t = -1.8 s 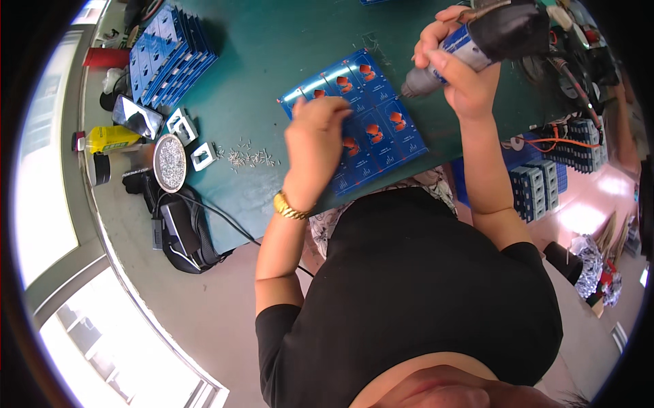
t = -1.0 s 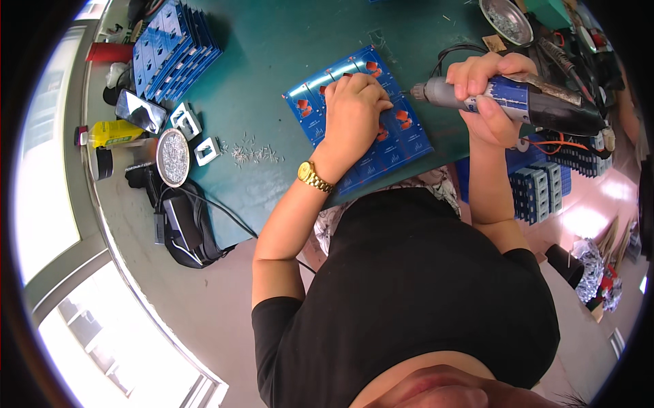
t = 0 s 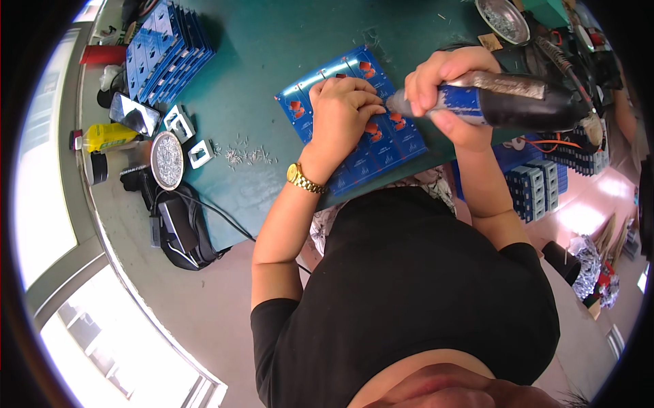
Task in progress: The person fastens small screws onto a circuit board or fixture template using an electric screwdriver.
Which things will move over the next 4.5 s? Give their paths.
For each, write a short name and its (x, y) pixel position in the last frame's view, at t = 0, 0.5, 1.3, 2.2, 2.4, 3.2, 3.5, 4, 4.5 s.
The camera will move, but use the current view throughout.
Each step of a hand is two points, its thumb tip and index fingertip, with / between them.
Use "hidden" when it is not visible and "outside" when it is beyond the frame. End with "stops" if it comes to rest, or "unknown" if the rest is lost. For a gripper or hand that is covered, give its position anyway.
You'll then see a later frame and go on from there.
blue and black electric screwdriver: (482, 102) (440, 74) (435, 43) (471, 80) (482, 110) (445, 107) (444, 137) (476, 123) (493, 129)
left hand: (379, 107)/(376, 104) (281, 141)/(268, 118) (307, 122)/(305, 120) (371, 116)/(370, 108) (371, 113)/(368, 106) (373, 116)/(374, 109) (370, 117)/(373, 106) (377, 110)/(374, 103) (358, 101)/(360, 96)
right hand: (433, 116)/(448, 68) (383, 104)/(385, 62) (395, 70)/(390, 16) (418, 90)/(436, 39) (427, 107)/(459, 61) (388, 117)/(401, 66) (404, 135)/(428, 99) (451, 128)/(485, 81) (452, 125)/(497, 92)

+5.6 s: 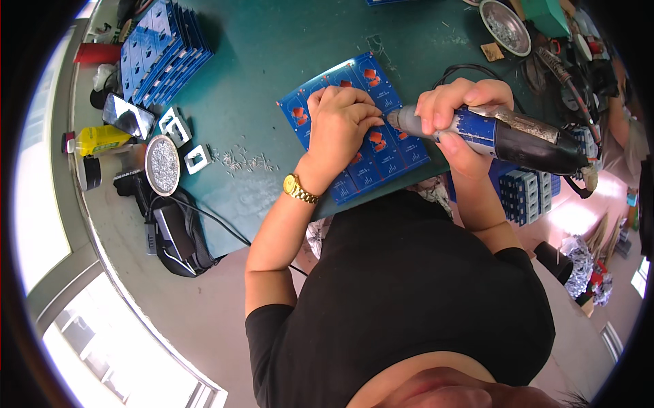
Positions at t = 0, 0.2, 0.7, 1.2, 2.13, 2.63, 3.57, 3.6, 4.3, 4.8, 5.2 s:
blue and black electric screwdriver: (490, 135) (473, 136) (443, 113) (473, 128) (490, 145) (479, 148) (419, 125) (415, 123) (452, 130) (468, 137) (465, 127)
left hand: (376, 118)/(375, 113) (375, 124)/(373, 115) (256, 155)/(246, 147) (265, 148)/(260, 142) (355, 127)/(358, 121) (354, 128)/(354, 123) (265, 126)/(252, 119) (260, 130)/(247, 123) (326, 118)/(328, 115) (352, 129)/(353, 125) (348, 130)/(349, 123)
right hand: (439, 135)/(476, 96) (418, 142)/(446, 100) (395, 129)/(408, 85) (447, 147)/(462, 99) (445, 146)/(486, 107) (431, 149)/(469, 112) (364, 139)/(372, 98) (362, 140)/(369, 99) (410, 152)/(414, 105) (423, 147)/(447, 99) (423, 133)/(453, 83)

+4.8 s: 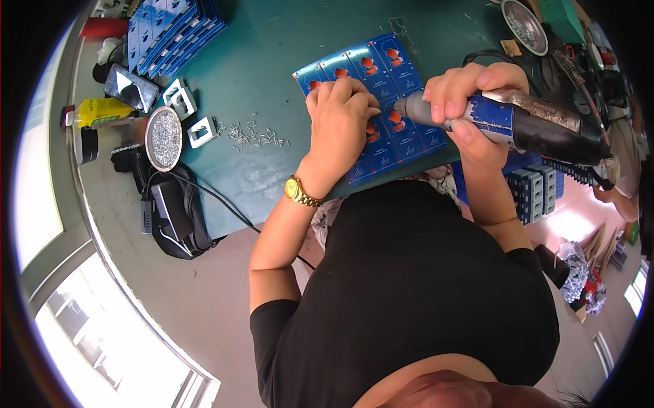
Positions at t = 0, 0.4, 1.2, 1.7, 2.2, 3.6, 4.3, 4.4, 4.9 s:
blue and black electric screwdriver: (501, 118) (496, 110) (516, 123) (515, 128) (498, 116) (451, 104) (469, 84) (486, 97) (483, 106)
left hand: (370, 109)/(371, 105) (366, 110)/(367, 103) (363, 112)/(370, 105) (366, 109)/(366, 106) (364, 109)/(364, 103) (281, 107)/(272, 97) (261, 109)/(259, 105) (284, 103)/(284, 97) (349, 117)/(351, 111)
right hand: (454, 126)/(483, 78) (453, 112)/(487, 65) (476, 121)/(521, 81) (467, 123)/(514, 84) (452, 115)/(486, 71) (390, 120)/(403, 73) (426, 110)/(430, 52) (442, 114)/(457, 59) (435, 111)/(465, 57)

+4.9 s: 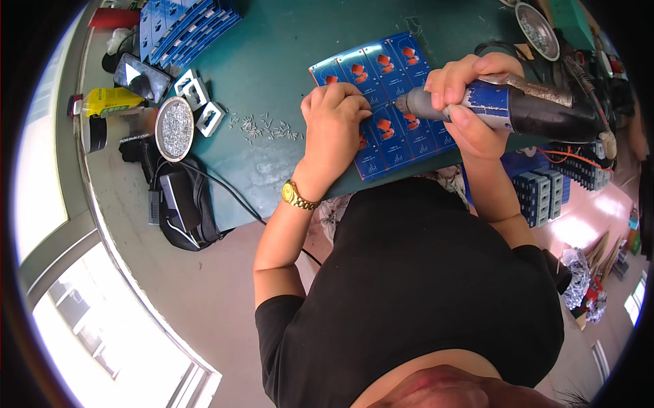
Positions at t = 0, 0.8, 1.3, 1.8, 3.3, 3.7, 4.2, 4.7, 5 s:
blue and black electric screwdriver: (499, 107) (475, 114) (438, 107) (404, 130) (559, 166) (556, 171) (547, 185) (532, 179) (530, 163)
left hand: (362, 113)/(365, 107) (366, 117)/(363, 112) (286, 120)/(276, 108) (284, 125)/(282, 123) (420, 124)/(423, 118) (420, 122)/(423, 116) (420, 127)/(423, 118) (422, 125)/(425, 120) (428, 133)/(431, 123)
right hand: (452, 110)/(482, 59) (420, 133)/(445, 75) (379, 126)/(393, 80) (355, 132)/(333, 102) (524, 152)/(563, 133) (520, 160)/(559, 138) (506, 176)/(544, 158) (483, 175)/(523, 148) (483, 163)/(520, 137)

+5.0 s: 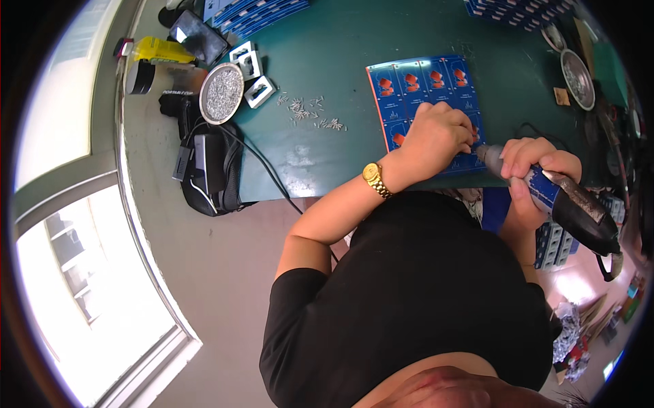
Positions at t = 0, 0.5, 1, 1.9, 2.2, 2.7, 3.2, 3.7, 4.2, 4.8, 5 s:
blue and black electric screwdriver: (551, 192) (537, 182) (554, 177) (550, 192) (556, 194) (559, 203) (554, 203) (554, 188) (531, 180) (538, 202) (536, 206)
left hand: (463, 152)/(467, 143) (326, 100)/(319, 100) (338, 88)/(335, 84) (457, 145)/(461, 141) (458, 149)/(461, 148) (456, 148)/(456, 142) (456, 148)/(457, 143) (403, 108)/(399, 91) (336, 96)/(329, 95) (386, 105)/(390, 99) (438, 135)/(444, 132)
right hand: (510, 185)/(546, 166) (492, 170)/(523, 145) (507, 173)/(537, 140) (505, 179)/(540, 141) (513, 183)/(550, 159) (529, 206)/(566, 180) (523, 198)/(561, 178) (499, 170)/(538, 147) (480, 173)/(511, 148) (491, 203)/(517, 178) (492, 203)/(517, 179)

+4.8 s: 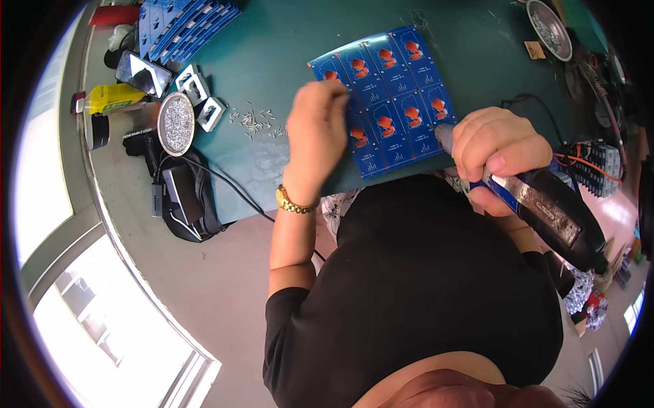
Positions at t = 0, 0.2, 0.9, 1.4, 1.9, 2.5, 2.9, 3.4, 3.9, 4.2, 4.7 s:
blue and black electric screwdriver: (521, 192) (519, 197) (517, 201) (522, 189) (524, 188) (524, 189) (528, 202) (517, 196) (490, 189) (475, 188) (494, 182)
left hand: (339, 99)/(342, 93) (401, 121)/(407, 117) (278, 119)/(263, 108) (273, 115)/(267, 114) (351, 116)/(351, 113) (407, 134)/(408, 128) (404, 136)/(406, 131) (405, 136)/(406, 131) (318, 119)/(307, 106) (269, 124)/(258, 117) (272, 112)/(268, 110)
right hand: (466, 197)/(491, 170) (466, 196)/(491, 171) (474, 201)/(506, 183) (479, 191)/(509, 163) (476, 194)/(504, 158) (472, 190)/(505, 156) (490, 205)/(538, 188) (470, 194)/(511, 172) (439, 176)/(468, 150) (436, 176)/(449, 149) (449, 190)/(465, 151)

